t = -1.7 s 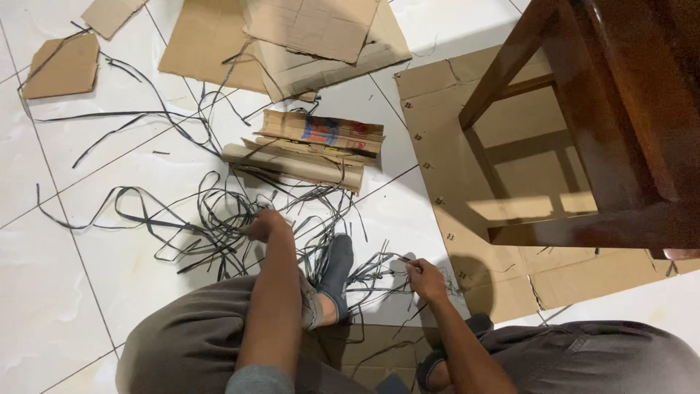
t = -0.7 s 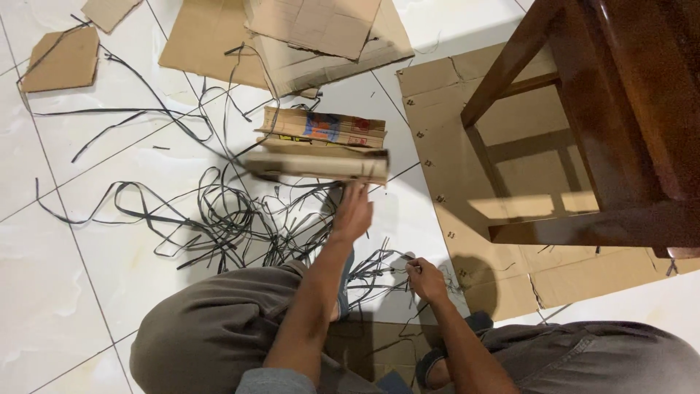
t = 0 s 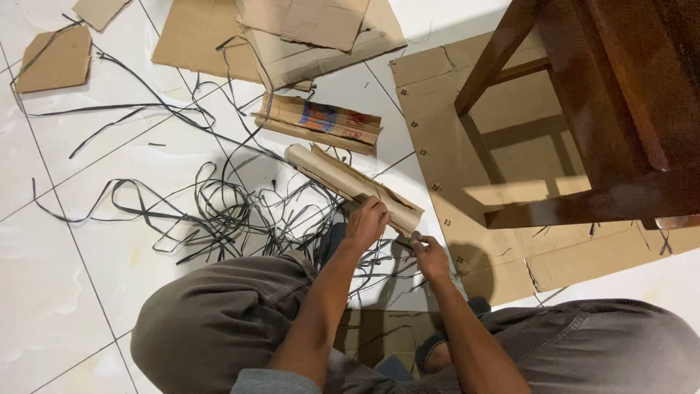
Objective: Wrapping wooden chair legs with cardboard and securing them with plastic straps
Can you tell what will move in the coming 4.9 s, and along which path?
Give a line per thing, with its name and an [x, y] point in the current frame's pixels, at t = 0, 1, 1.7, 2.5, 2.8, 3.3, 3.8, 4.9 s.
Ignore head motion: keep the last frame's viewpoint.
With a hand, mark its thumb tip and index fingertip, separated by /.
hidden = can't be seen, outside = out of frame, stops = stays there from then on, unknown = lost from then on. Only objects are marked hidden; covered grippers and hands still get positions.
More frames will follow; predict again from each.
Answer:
pale rolled cardboard sleeve: [350, 190] [386, 144] [420, 149] [528, 203] [530, 198] [536, 195] [538, 195] [545, 197]
short black plastic strap: [416, 242] [434, 230] [455, 242] [557, 233] [562, 227] [562, 239] [562, 250] [564, 245]
left hand: [388, 215]/[382, 215] [319, 206]/[288, 205] [426, 155]/[418, 141] [498, 211]/[500, 190] [513, 210]/[512, 181] [539, 222]/[534, 176] [565, 217]/[558, 174] [577, 218]/[560, 177]
right hand: [417, 244]/[418, 241] [442, 210]/[444, 217] [459, 231]/[458, 233] [537, 218]/[555, 212] [546, 213]/[569, 203] [543, 217]/[557, 200] [591, 240]/[585, 234] [597, 201]/[618, 189]

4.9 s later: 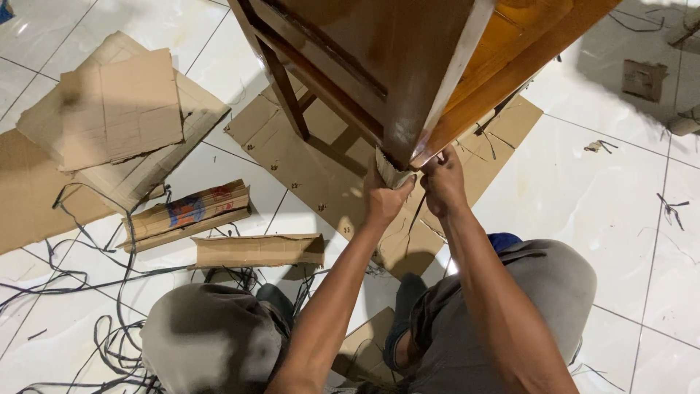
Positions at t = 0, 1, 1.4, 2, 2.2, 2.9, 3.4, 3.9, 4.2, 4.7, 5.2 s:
short black plastic strap: [419, 205] [424, 204] [426, 195] [431, 193] [431, 192] [436, 204] [424, 175] [402, 183] [395, 184] [397, 186] [406, 186]
left hand: [419, 179]/[391, 154] [410, 173]/[393, 148] [385, 149]/[392, 143] [387, 154]/[396, 155] [386, 155]/[394, 153] [382, 153]/[388, 152] [353, 151]/[364, 152] [347, 161]/[359, 160] [350, 170]/[357, 171] [384, 184]/[392, 188] [407, 184]/[405, 193]
right hand: [420, 160]/[429, 145] [432, 160]/[442, 138] [416, 159]/[424, 145] [416, 152]/[418, 143] [415, 151]/[416, 145] [415, 152]/[414, 153] [434, 175]/[432, 182] [408, 182]/[406, 186] [412, 178]/[411, 183] [409, 180]/[406, 184] [415, 185]/[413, 188]

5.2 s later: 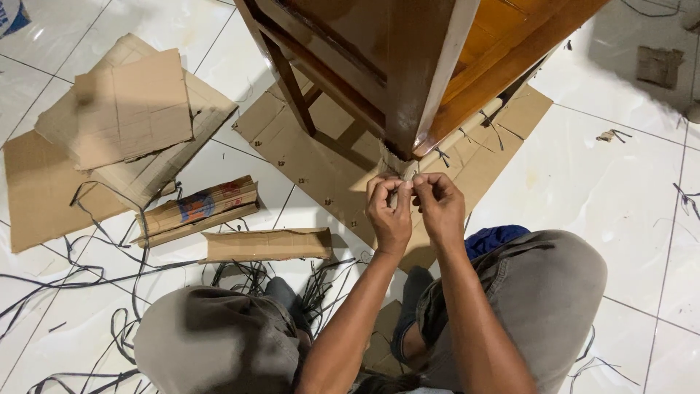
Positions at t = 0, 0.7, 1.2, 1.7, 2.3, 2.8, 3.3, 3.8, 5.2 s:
short black plastic strap: [408, 182] [409, 177] [417, 179] [413, 176] [404, 182] [402, 189] [389, 181] [391, 183] [396, 183]
left hand: [408, 179]/[407, 189] [415, 181]/[411, 182] [406, 176]/[400, 181] [413, 175]/[406, 181] [397, 185]/[398, 184] [400, 194]/[400, 192] [387, 196]/[395, 196] [390, 203]/[396, 198] [387, 182]/[391, 182]
right hand: [417, 180]/[415, 183] [414, 189]/[407, 191] [423, 191]/[418, 193] [417, 193]/[412, 192] [399, 203]/[394, 204] [390, 216]/[389, 222] [394, 188]/[394, 181] [397, 186]/[395, 183] [405, 194]/[397, 185]

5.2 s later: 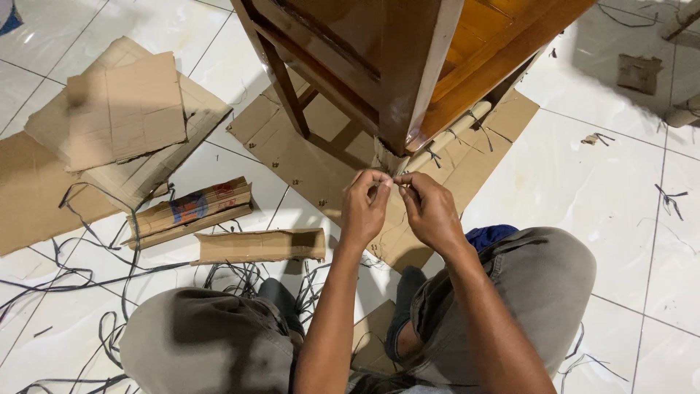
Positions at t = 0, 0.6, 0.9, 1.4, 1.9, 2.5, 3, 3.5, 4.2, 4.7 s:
left hand: [385, 180]/[389, 180] [388, 180]/[392, 181] [377, 175]/[376, 179] [391, 172]/[390, 175] [394, 175]/[393, 176] [396, 182]/[391, 176] [387, 180]/[386, 179] [378, 169]/[377, 172] [386, 176]/[389, 181] [371, 165]/[373, 167]
right hand: [403, 192]/[395, 183] [397, 188]/[398, 185] [400, 182]/[401, 183] [402, 182]/[404, 183] [403, 181]/[403, 179] [400, 185]/[399, 182] [398, 186]/[398, 184] [409, 180]/[413, 178] [408, 169]/[414, 171] [411, 167]/[415, 169]

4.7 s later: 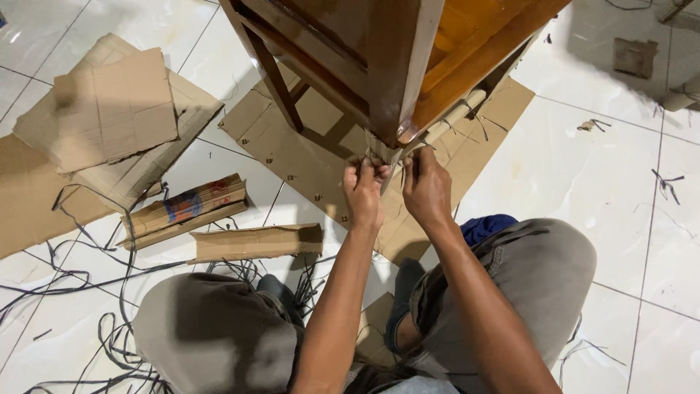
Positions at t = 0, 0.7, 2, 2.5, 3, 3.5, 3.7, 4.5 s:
left hand: [368, 161]/[370, 163] [381, 174]/[387, 177] stops
right hand: [408, 162]/[413, 164] [397, 170]/[396, 169] stops

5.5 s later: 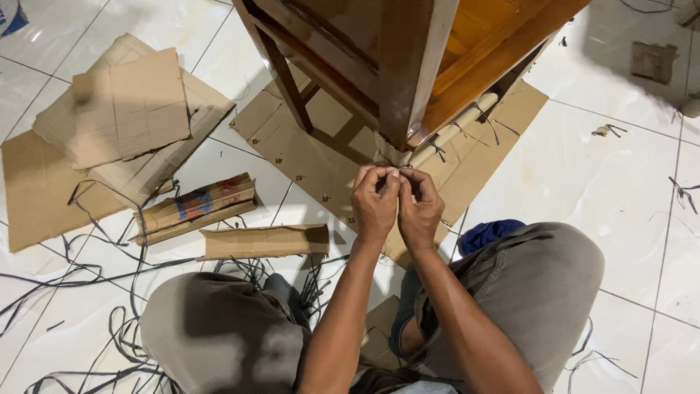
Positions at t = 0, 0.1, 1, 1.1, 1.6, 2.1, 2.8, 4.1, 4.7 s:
short black plastic strap: [400, 167] [401, 168] [404, 172] [404, 171] [404, 174] [404, 171] [408, 176] [412, 179] [414, 175]
left hand: [394, 174]/[395, 174] [395, 174]/[396, 176] [391, 182]/[404, 176] [391, 182]/[403, 176] [398, 178]/[399, 172] [394, 176]/[396, 172] [394, 176]/[396, 175] [405, 185]/[406, 182] [404, 175]/[402, 172]
right hand: [403, 177]/[403, 172] [402, 177]/[403, 171] [410, 180]/[407, 176] [409, 177]/[406, 176] [406, 175]/[403, 173] [405, 177]/[404, 173] [414, 187]/[421, 183] [412, 194]/[422, 185] [408, 195]/[420, 187]

